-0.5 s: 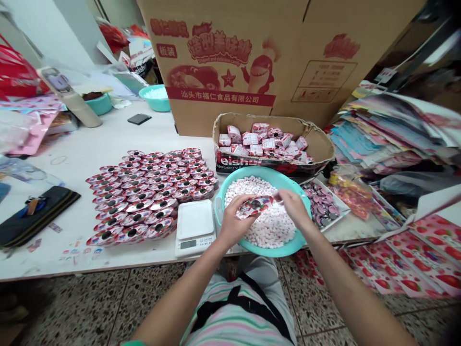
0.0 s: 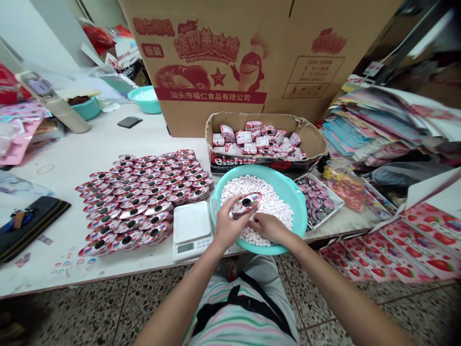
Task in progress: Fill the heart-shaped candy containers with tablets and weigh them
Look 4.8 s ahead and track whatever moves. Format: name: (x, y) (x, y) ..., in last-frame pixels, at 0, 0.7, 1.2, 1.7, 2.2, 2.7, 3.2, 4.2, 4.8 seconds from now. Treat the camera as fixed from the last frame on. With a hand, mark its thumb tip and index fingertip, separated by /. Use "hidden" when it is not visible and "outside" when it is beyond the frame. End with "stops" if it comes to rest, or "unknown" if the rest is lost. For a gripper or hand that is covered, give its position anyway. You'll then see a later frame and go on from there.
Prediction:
red and pink candy container: (246, 204) (255, 210) (251, 213) (250, 213) (250, 209) (244, 207) (245, 207) (246, 212) (245, 207)
handful of pale pink tablets: hidden (283, 193) (260, 198) (258, 198) hidden hidden hidden hidden hidden
handful of pale pink tablets: hidden hidden hidden hidden hidden hidden (272, 205) (252, 195) hidden
left hand: (254, 211)/(247, 197) (257, 218)/(256, 203) (257, 220)/(255, 204) (256, 220)/(254, 204) (254, 217)/(251, 203) (251, 213)/(244, 200) (252, 211)/(244, 200) (250, 218)/(250, 202) (250, 214)/(244, 202)
right hand: (248, 221)/(255, 227) (285, 184)/(281, 181) (264, 182)/(260, 191) (262, 180)/(258, 191) (279, 173)/(273, 183) (245, 223)/(245, 218) (268, 190)/(272, 200) (255, 179)/(256, 190) (285, 173)/(287, 190)

